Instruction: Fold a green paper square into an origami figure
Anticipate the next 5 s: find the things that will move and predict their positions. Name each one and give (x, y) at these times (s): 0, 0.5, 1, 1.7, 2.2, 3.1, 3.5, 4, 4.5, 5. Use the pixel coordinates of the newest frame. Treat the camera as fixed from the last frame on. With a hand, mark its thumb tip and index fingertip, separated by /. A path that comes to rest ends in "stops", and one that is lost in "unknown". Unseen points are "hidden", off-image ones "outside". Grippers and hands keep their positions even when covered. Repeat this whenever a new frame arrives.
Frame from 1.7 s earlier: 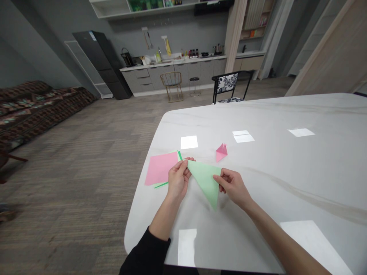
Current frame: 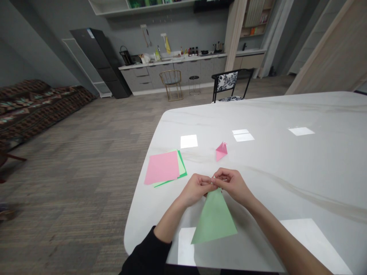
light green origami paper: (214, 220) (211, 205) (208, 179) (209, 179) (208, 178) (208, 177) (208, 178) (207, 178) (206, 180) (209, 182)
left hand: (219, 186)/(219, 190) (212, 174)/(212, 181) (201, 166)/(201, 165) (204, 168)/(204, 166) (203, 168)/(202, 166) (204, 168)/(203, 166) (203, 168)/(202, 166) (203, 168)/(202, 166) (198, 165)/(198, 168) (198, 166)/(197, 164)
right hand: (212, 180)/(215, 183) (213, 176)/(216, 179) (216, 173)/(220, 176) (215, 172)/(223, 181) (216, 172)/(218, 166) (215, 173)/(217, 178) (215, 173)/(216, 178) (214, 174)/(217, 181) (210, 178)/(209, 183) (212, 178)/(212, 184)

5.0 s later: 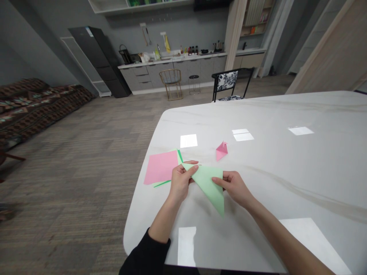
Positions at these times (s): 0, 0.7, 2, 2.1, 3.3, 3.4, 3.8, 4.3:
left hand: (199, 166)/(197, 164) (203, 168)/(199, 165) (209, 172)/(208, 169) (209, 172)/(208, 169) (193, 162)/(196, 161) (194, 162)/(196, 161) (194, 161)/(193, 161) (191, 161)/(189, 158)

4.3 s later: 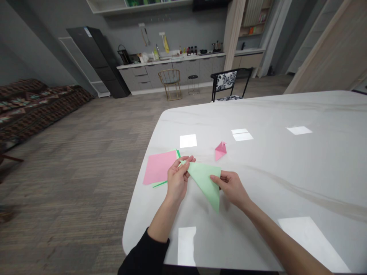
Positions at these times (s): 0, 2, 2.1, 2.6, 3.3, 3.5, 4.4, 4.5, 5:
light green origami paper: (206, 179) (204, 185) (206, 187) (210, 169) (215, 209) (214, 208) (201, 191) (200, 189) (198, 183)
left hand: (190, 161)/(188, 158) (208, 177)/(207, 178) (210, 179)/(209, 180) (194, 163)/(192, 163) (216, 183)/(208, 181) (214, 180)/(209, 178) (191, 162)/(188, 168) (190, 161)/(187, 166) (197, 166)/(196, 165)
right hand: (211, 176)/(213, 184) (209, 187)/(215, 192) (210, 186)/(216, 190) (215, 174)/(214, 175) (210, 178)/(212, 183) (211, 177)/(212, 182) (209, 184)/(210, 190) (210, 182)/(211, 189) (213, 180)/(215, 188)

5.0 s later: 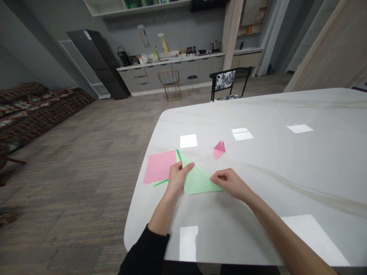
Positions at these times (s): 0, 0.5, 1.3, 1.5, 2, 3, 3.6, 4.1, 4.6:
light green origami paper: (197, 181) (207, 189) (197, 172) (203, 177) (205, 171) (205, 174) (206, 175) (212, 181) (211, 210)
left hand: (196, 164)/(194, 164) (206, 170)/(205, 169) (194, 163)/(192, 162) (200, 166)/(195, 162) (200, 165)/(201, 159) (203, 168)/(199, 161) unknown
right hand: (211, 178)/(214, 186) (210, 176)/(212, 182) (213, 174)/(211, 159) (214, 173)/(211, 171) (216, 166)/(221, 175) (212, 169)/(215, 181) (218, 164)/(220, 173) (221, 163)/(228, 175) (209, 182)/(216, 191)

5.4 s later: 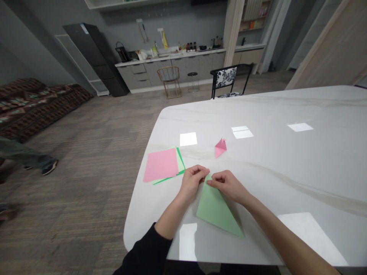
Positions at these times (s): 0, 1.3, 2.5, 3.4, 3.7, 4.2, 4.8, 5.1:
light green origami paper: (216, 209) (213, 197) (201, 178) (207, 169) (208, 171) (207, 171) (210, 164) (209, 167)
left hand: (209, 170)/(206, 174) (210, 170)/(203, 177) (200, 165)/(195, 160) (201, 163)/(197, 157) (202, 164)/(198, 158) (203, 165)/(199, 159) (219, 180)/(217, 174) (217, 184)/(214, 180)
right hand: (208, 182)/(223, 186) (209, 176)/(211, 182) (213, 176)/(210, 167) (213, 168)/(217, 176) (213, 170)/(218, 178) (213, 170)/(219, 179) (216, 166)/(221, 175) (229, 157)/(233, 164)

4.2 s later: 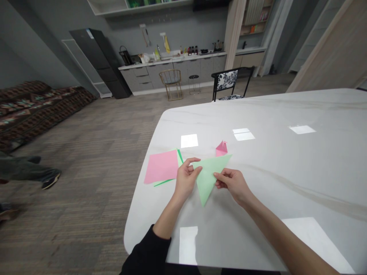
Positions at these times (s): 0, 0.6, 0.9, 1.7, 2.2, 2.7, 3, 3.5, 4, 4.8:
light green origami paper: (208, 173) (211, 166) (210, 169) (216, 163) (213, 164) (206, 162) (212, 164) (206, 164) (208, 171) (209, 172)
left hand: (204, 167)/(200, 161) (220, 183)/(218, 176) (218, 187)/(215, 183) (204, 167)/(217, 171) (204, 168)/(216, 172) (207, 171)/(205, 167) (207, 168)/(208, 166) (195, 164)/(202, 163) (191, 159)/(208, 162) (204, 169)/(201, 171)
right hand: (214, 173)/(220, 181) (217, 169)/(222, 178) (230, 159)/(234, 166) (220, 166)/(223, 173) (220, 165)/(221, 173) (213, 174)/(208, 167) (218, 167)/(214, 163) (218, 166)/(213, 160) (219, 175)/(209, 168) (215, 176)/(213, 159)

